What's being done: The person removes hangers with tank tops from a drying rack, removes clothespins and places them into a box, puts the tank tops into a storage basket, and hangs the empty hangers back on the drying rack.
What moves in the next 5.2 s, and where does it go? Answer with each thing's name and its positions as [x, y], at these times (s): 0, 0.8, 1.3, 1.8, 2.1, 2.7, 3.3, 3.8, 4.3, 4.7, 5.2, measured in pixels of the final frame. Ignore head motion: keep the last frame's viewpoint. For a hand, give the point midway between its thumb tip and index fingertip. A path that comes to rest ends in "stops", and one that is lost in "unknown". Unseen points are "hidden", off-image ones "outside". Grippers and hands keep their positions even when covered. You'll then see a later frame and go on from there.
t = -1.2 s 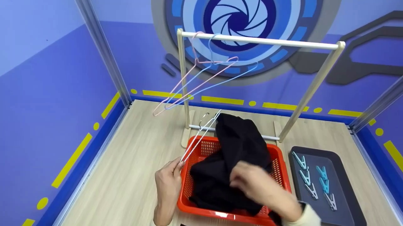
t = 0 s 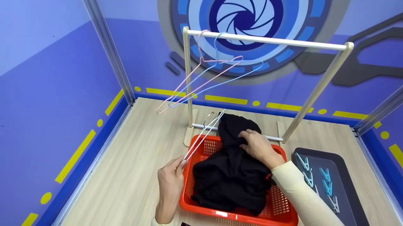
black tank top: [232, 164] [238, 162] [231, 170] [234, 172] [233, 174] [233, 180] [232, 178] [234, 178] stops
right hand: [241, 144] [259, 133] [237, 192] [238, 202] [237, 186] [234, 171] [245, 194] [247, 185] [281, 163] [287, 169] [289, 169]

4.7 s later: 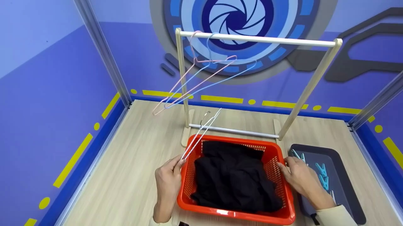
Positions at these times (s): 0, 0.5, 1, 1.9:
white wire hanger: [202, 132] [202, 131] [202, 114] [218, 78]
left hand: [186, 160] [184, 156] [184, 137] [199, 90]

